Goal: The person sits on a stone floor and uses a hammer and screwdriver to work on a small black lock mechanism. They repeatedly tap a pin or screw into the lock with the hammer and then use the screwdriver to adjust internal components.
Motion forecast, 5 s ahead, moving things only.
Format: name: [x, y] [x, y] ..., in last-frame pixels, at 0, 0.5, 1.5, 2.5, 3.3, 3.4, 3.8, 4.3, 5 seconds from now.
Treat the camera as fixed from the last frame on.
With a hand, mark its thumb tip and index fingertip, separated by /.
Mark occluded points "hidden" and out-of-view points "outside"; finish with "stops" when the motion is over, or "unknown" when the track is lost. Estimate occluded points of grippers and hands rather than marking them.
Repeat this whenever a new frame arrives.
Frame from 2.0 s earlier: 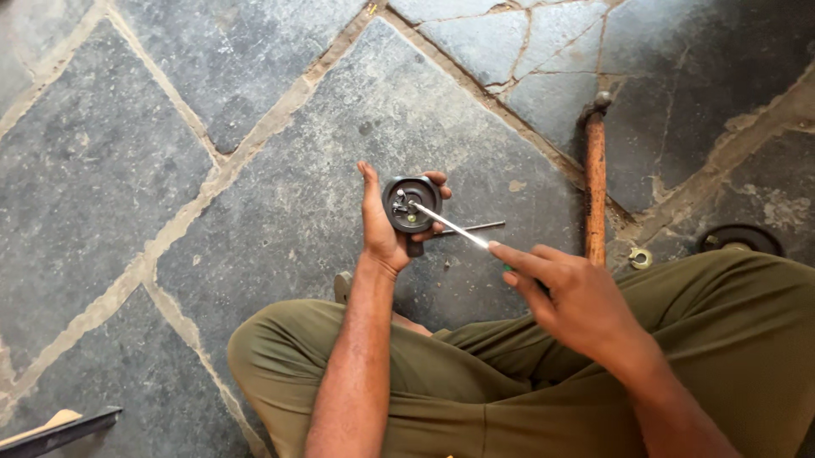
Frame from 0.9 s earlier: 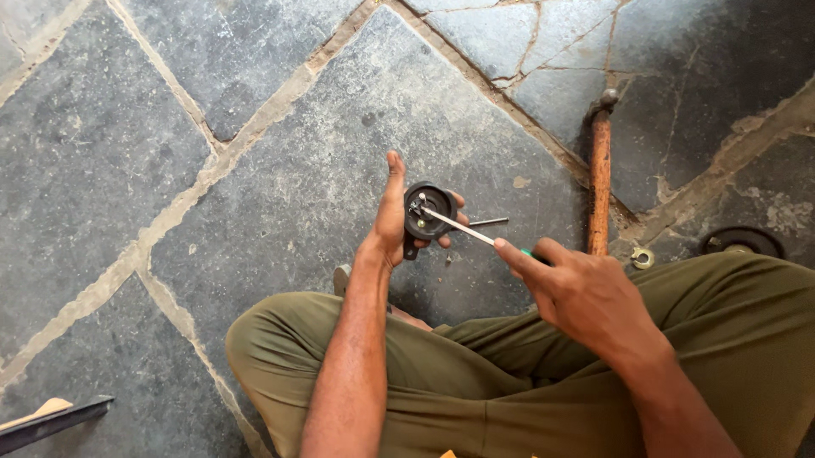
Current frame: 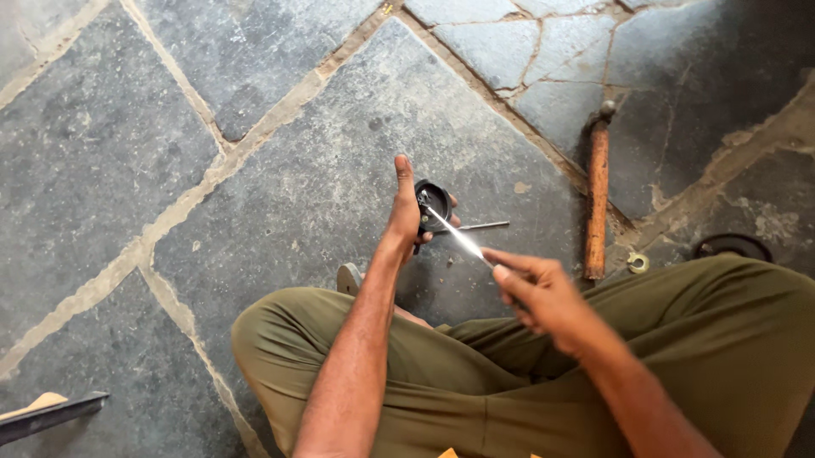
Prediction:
round black lock housing: [433, 207] [421, 204] [448, 233] [473, 258] [467, 264] [467, 264] [476, 251] [479, 250] [483, 251]
green-handled screwdriver: [475, 249] [455, 248] [512, 258] [524, 185] [549, 198] stops
thin metal punch pin: [479, 226] [479, 226] [479, 226] [481, 229] [483, 216] [468, 214] [456, 205] [464, 212] [480, 219]
left hand: [397, 161]/[451, 204] [374, 164]/[446, 193] [433, 185]/[458, 232] [475, 239]/[470, 233] [471, 228]/[472, 219] [457, 224]/[453, 217] [467, 219]/[466, 211] [475, 227]/[472, 217] [483, 230]/[486, 222]
right hand: [498, 276]/[485, 254] [471, 284]/[461, 250] [524, 270]/[509, 249] [502, 238]/[497, 224] [489, 233]/[500, 198] [483, 248]/[491, 200] [489, 246]/[496, 235] [491, 242]/[504, 246] [492, 242]/[505, 242]

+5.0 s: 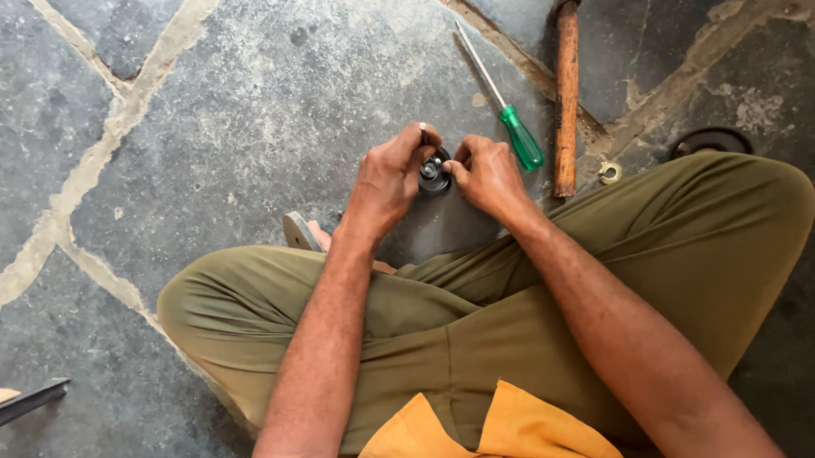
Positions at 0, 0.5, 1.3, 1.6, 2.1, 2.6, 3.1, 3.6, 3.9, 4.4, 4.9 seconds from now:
round black lock housing: [433, 173] [437, 183] [429, 160] [433, 159] [434, 165] [435, 164] [435, 165] [428, 172] [426, 165] [417, 149] [406, 146]
wooden-handled ball-peen hammer: [567, 87] [567, 87] [567, 87] [603, 65] [611, 52] [595, 99] [595, 100] [534, 128] [641, 115] [568, 131] [550, 139]
thin metal punch pin: [423, 135] [434, 137] [417, 126] [428, 124] [440, 132] [445, 130] [449, 133] [430, 131] [429, 132] [419, 120] [390, 110]
left hand: [429, 148]/[430, 138] [437, 155]/[439, 145] [424, 141]/[423, 133] [433, 139]/[431, 133] [426, 152]/[438, 141] [429, 151]/[443, 141] [431, 150]/[446, 140] [422, 157]/[433, 145] [425, 146]/[430, 138] [419, 129]/[419, 120] [399, 122]/[398, 112]
right hand: [445, 162]/[461, 161] [449, 160]/[460, 156] [488, 121]/[509, 99] [529, 108]/[587, 56] [585, 73]/[641, 40] [560, 144]/[608, 80] [547, 180]/[605, 93] [525, 177]/[569, 102] [586, 177]/[685, 92] [546, 194]/[604, 110] [534, 193]/[589, 117]

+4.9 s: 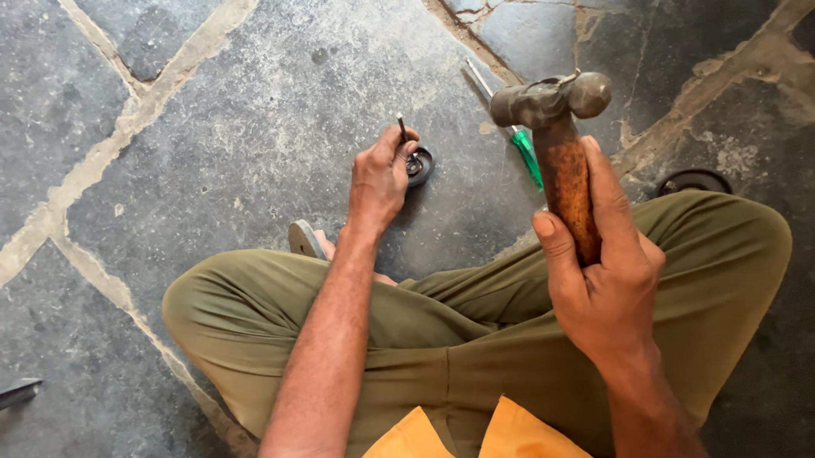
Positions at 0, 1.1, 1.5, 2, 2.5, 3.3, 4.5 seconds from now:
round black lock housing: [416, 165] [423, 164] [432, 164] [429, 165] [431, 165] [425, 171] [425, 186]
wooden-handled ball-peen hammer: [563, 163] [512, 158] [465, 142] [438, 126] [574, 76] [434, 159] [478, 112]
thin metal punch pin: [404, 131] [368, 137] [384, 139] [377, 139] [384, 133] [375, 132] [400, 133]
left hand: [411, 143]/[410, 134] [413, 142]/[412, 136] [423, 142]/[422, 138] [424, 142]/[419, 134] [428, 141]/[422, 137] [413, 139]/[412, 134] [425, 154]/[418, 144]
right hand: [541, 213]/[594, 148] [502, 207]/[545, 133] [469, 182]/[493, 109] [455, 169]/[462, 99] [498, 162]/[535, 64] [456, 195]/[445, 133] [491, 145]/[497, 98]

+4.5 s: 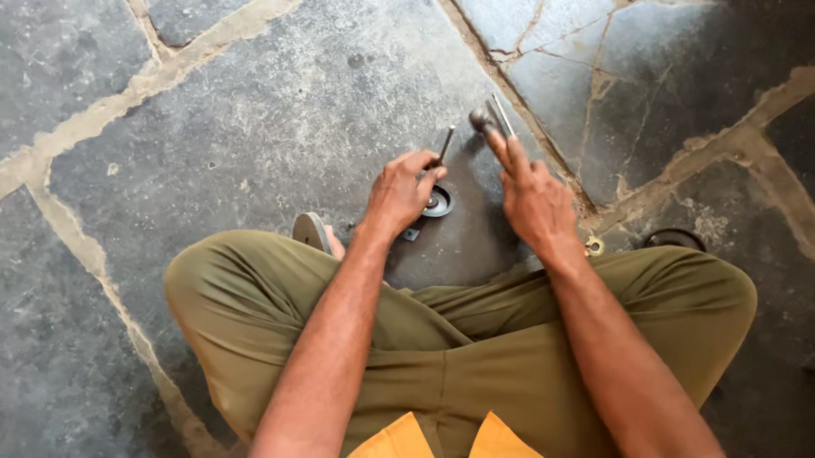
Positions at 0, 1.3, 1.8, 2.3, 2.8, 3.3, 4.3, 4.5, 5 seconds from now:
round black lock housing: [436, 202] [441, 213] [433, 164] [424, 143] [369, 123] [371, 125] [369, 124] [369, 124] [381, 127]
green-handled screwdriver: [503, 117] [503, 117] [503, 117] [516, 164] [479, 193] [421, 209] [425, 220] [407, 232] [440, 228]
wooden-handled ball-peen hammer: [497, 142] [484, 181] stops
thin metal punch pin: [446, 146] [500, 183] [454, 204] [406, 226] stops
left hand: [442, 171]/[436, 161] [446, 244]/[441, 204] [434, 149]/[444, 161] [385, 122]/[427, 121] [330, 91]/[369, 78] [333, 94]/[375, 89] [339, 101]/[372, 64] [340, 106]/[374, 68] [338, 100]/[399, 87]
right hand: [503, 175]/[516, 134] [482, 185]/[493, 179] [507, 165]/[512, 186] [522, 178]/[549, 154] [486, 205]/[494, 176] [454, 243]/[448, 209] [461, 257]/[456, 219] [446, 270]/[437, 234] [480, 255]/[472, 220]

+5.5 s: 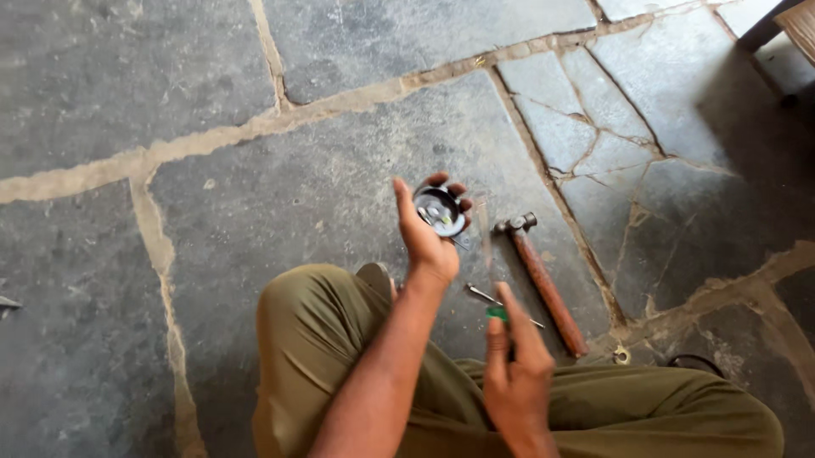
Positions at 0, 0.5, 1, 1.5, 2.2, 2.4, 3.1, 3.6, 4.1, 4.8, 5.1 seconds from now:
round black lock housing: [438, 212] [474, 213] [459, 205] [462, 213] [476, 232] [480, 237] [495, 248] [542, 265] [474, 231] stops
green-handled screwdriver: [494, 299] [529, 296] [507, 310] [498, 314] [532, 324] [544, 328] [529, 312] [563, 294] [561, 311] [496, 320] [510, 319]
left hand: [397, 183]/[442, 177] [417, 167]/[498, 180] [420, 169]/[484, 178] [431, 173]/[483, 178] [468, 191]/[510, 204] [475, 196]/[511, 215] [481, 206]/[527, 232] [491, 216]/[550, 237] [440, 193]/[488, 187] [457, 205]/[487, 207] [455, 203]/[486, 206]
right hand: [498, 320]/[507, 286] [527, 326]/[540, 291] [511, 342]/[519, 305] [503, 354]/[507, 314] [552, 366]/[543, 321] [560, 367]/[552, 324] [524, 335]/[544, 299] [536, 291]/[561, 286] [548, 322]/[568, 297] [506, 367]/[510, 320] [519, 357]/[521, 311]

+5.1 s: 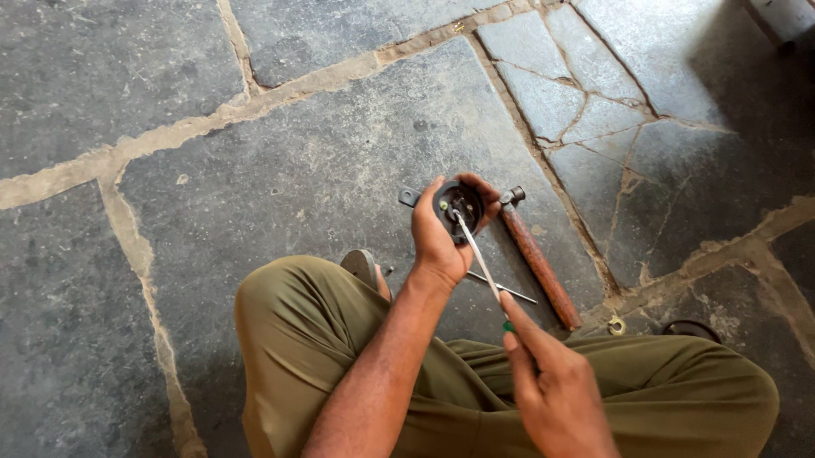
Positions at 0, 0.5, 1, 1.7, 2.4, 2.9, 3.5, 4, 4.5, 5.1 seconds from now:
round black lock housing: [457, 210] [449, 211] [466, 245] [483, 203] [477, 252] [484, 255] [483, 262] [483, 231] [480, 237] [447, 244]
green-handled screwdriver: [497, 296] [487, 303] [527, 264] [540, 241] [573, 221] stops
small copper coil: hidden hidden hidden [487, 201] [488, 246] [507, 239] [518, 236] [561, 225] [544, 226] hidden
left hand: [436, 179]/[469, 180] [427, 178]/[465, 179] [441, 216]/[481, 216] [463, 153]/[506, 174] [466, 212]/[495, 240] [472, 213]/[499, 241] [486, 220]/[496, 248] [471, 201]/[483, 213] [475, 206]/[478, 221] [460, 221]/[435, 208]
right hand: [506, 334]/[507, 287] [495, 343]/[496, 298] [530, 287]/[545, 251] [533, 251]/[538, 237] [498, 250]/[503, 237] [520, 238]/[509, 241] [532, 232]/[514, 231] [575, 225]/[554, 227] [558, 225]/[540, 231] [577, 231]/[556, 231]

